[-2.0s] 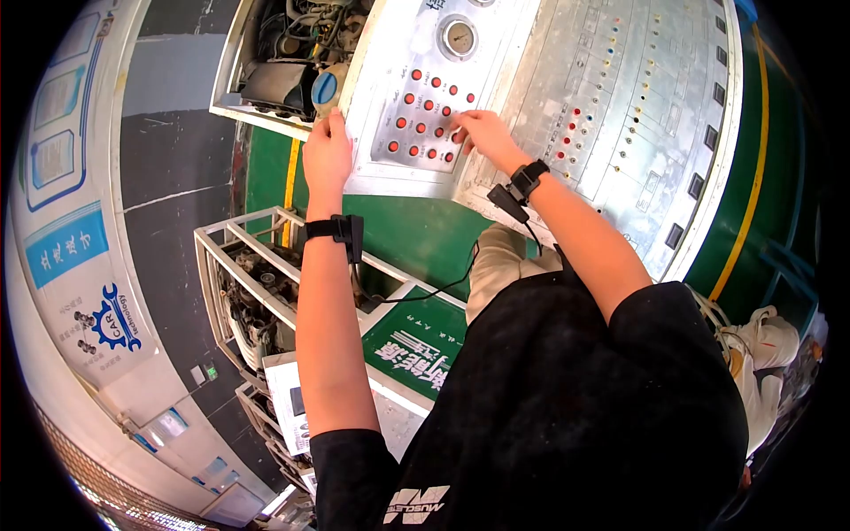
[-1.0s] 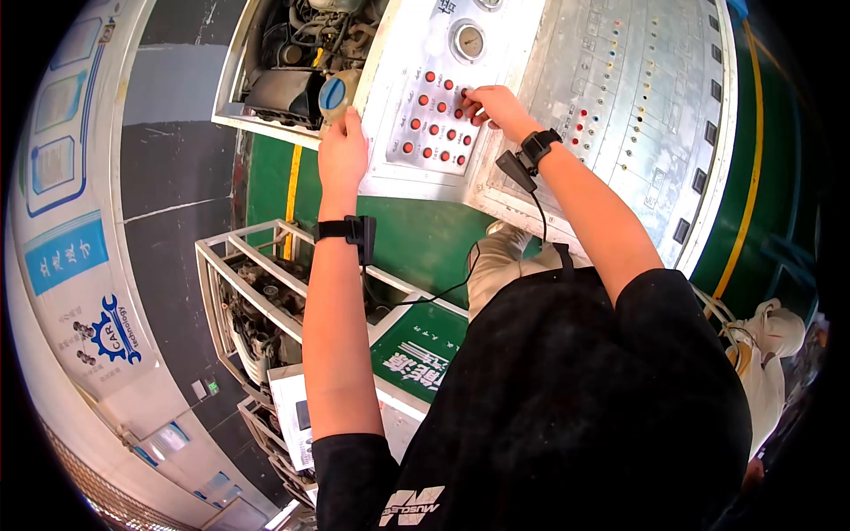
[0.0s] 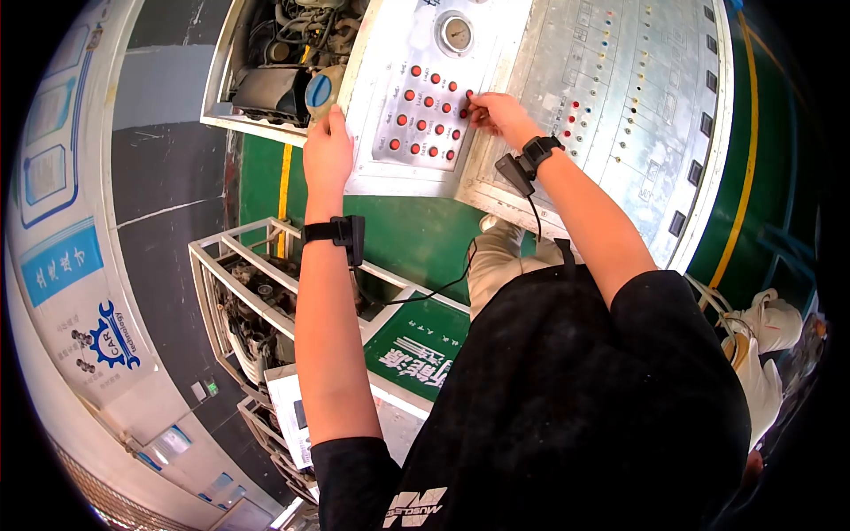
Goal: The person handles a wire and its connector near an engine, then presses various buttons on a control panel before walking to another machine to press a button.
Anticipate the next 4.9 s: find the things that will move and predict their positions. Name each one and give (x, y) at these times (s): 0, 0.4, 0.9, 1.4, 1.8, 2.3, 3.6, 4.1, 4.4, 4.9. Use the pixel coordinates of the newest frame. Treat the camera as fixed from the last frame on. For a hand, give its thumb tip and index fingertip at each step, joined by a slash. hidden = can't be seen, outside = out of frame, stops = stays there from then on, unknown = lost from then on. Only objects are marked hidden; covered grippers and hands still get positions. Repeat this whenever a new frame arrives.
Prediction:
right hand: (472, 95)/(471, 109) (466, 114)/(466, 123) (466, 113)/(467, 121) (464, 130)/(464, 138) (457, 133)/(460, 141) (456, 139)/(460, 147) (410, 184)/(413, 137) (389, 115)/(418, 74) (387, 109)/(421, 71) (385, 101)/(424, 67)

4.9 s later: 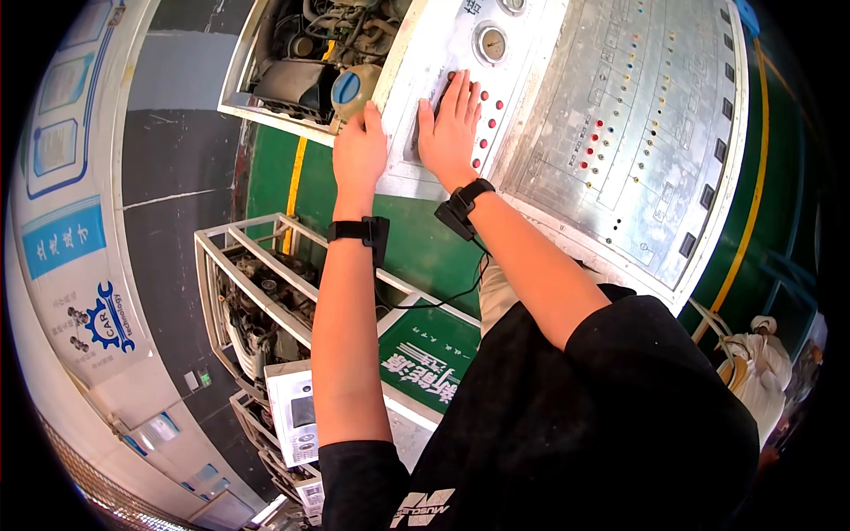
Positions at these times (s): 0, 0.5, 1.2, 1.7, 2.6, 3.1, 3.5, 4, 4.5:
right hand: (421, 104)/(462, 74) (420, 103)/(459, 72) (461, 108)/(488, 80) (438, 103)/(491, 64) (424, 157)/(458, 73) (441, 162)/(445, 98) (488, 181)/(452, 158) (483, 179)/(447, 156) (485, 169)/(447, 154)

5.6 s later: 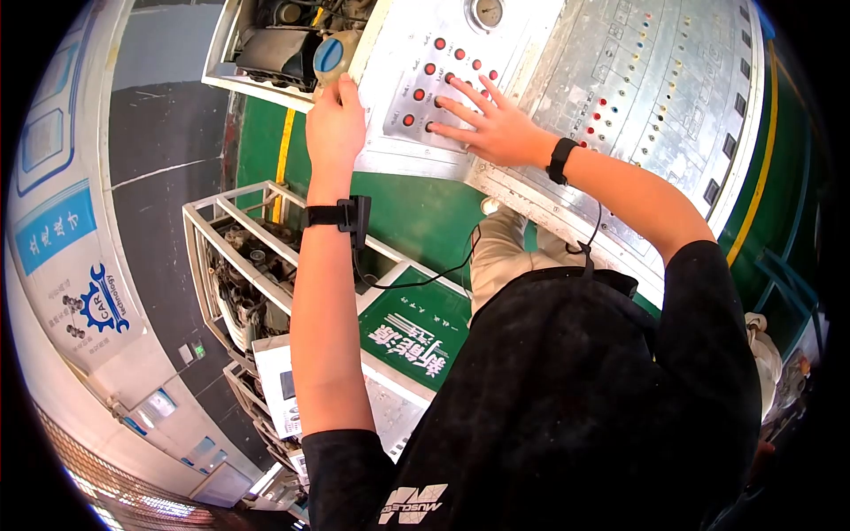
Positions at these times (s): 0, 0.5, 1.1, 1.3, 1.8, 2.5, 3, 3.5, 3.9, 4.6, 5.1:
right hand: (473, 145)/(433, 128) (469, 146)/(432, 129) (469, 150)/(432, 129) (470, 149)/(432, 128) (486, 129)/(450, 107) (475, 132)/(440, 106) (460, 126)/(472, 59) (451, 128)/(460, 53) (451, 129)/(458, 57) (494, 141)/(463, 103) (493, 133)/(457, 111)

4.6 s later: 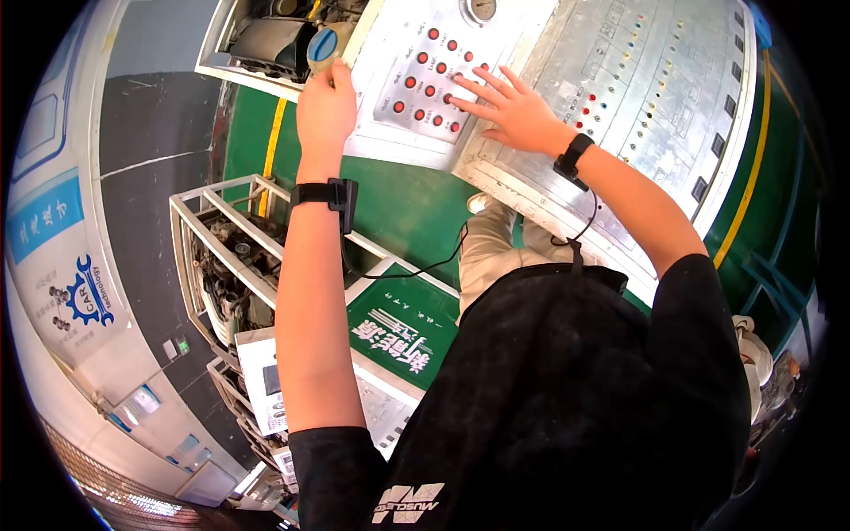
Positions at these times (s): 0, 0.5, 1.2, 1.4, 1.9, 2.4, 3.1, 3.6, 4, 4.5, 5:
right hand: (483, 131)/(454, 92) (482, 124)/(447, 100) (486, 121)/(451, 98) (485, 119)/(450, 97) (488, 116)/(449, 98) (462, 131)/(488, 69) (465, 129)/(471, 76) (460, 134)/(478, 75) (465, 132)/(474, 77) (458, 128)/(487, 66) (457, 128)/(485, 64)

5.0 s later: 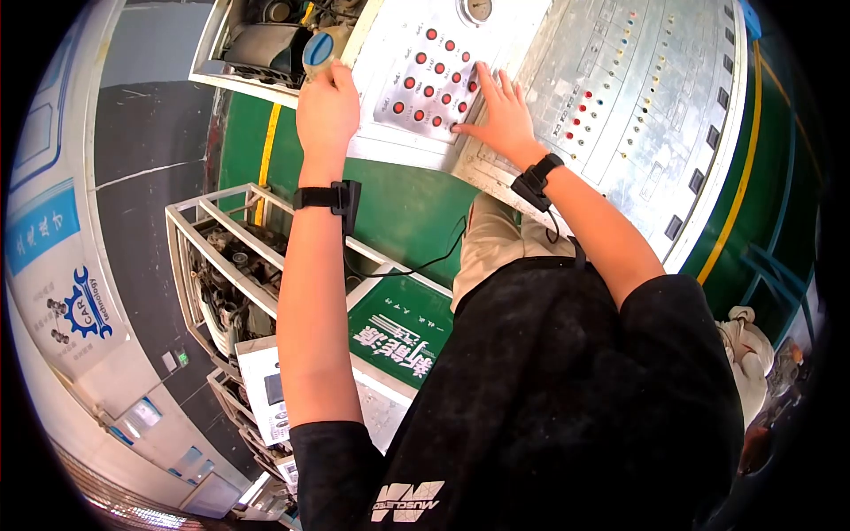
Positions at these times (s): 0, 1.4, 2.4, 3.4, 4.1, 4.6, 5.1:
left hand: (338, 61)/(342, 83) (340, 62)/(343, 77) (340, 62)/(343, 75) (358, 68)/(359, 83) (422, 422)/(401, 424) (615, 383)/(618, 383) (578, 407)/(582, 406)
right hand: (456, 129)/(482, 64) (469, 107)/(480, 80) (468, 108)/(480, 81) (472, 180)/(468, 161) (469, 281)/(455, 267) (402, 406)/(392, 408) (422, 423)/(408, 426)

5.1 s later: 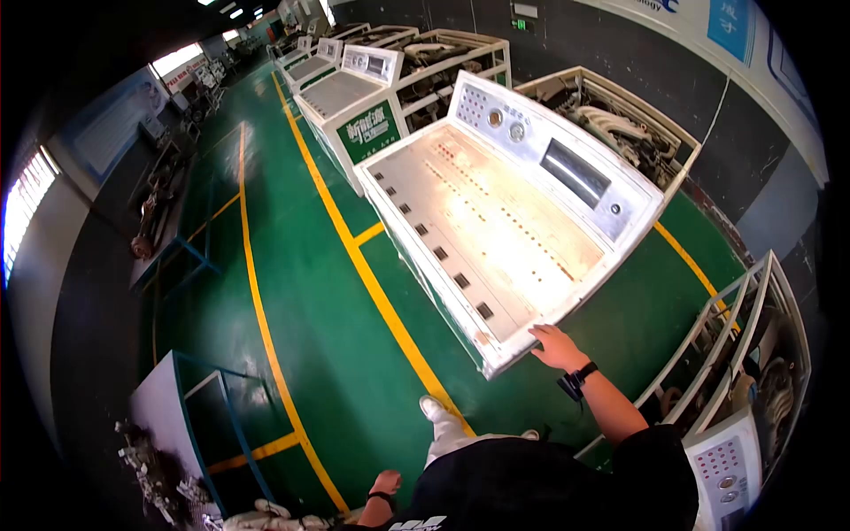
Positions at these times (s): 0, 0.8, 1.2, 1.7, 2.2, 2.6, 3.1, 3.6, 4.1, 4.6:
left hand: (399, 474)/(398, 478) (305, 378)/(308, 382) (285, 335)/(288, 338) (282, 209)/(282, 212) (340, 135)/(344, 137) (387, 109)/(390, 111) (449, 72)/(457, 72) (469, 74)/(480, 75) stops
right hand: (533, 352)/(531, 331) (405, 254)/(415, 247) (372, 196)/(385, 183) (366, 172)/(384, 169) (372, 138)/(383, 137) (384, 111)/(396, 112) (441, 113)/(446, 118) (469, 124)/(469, 127) stops

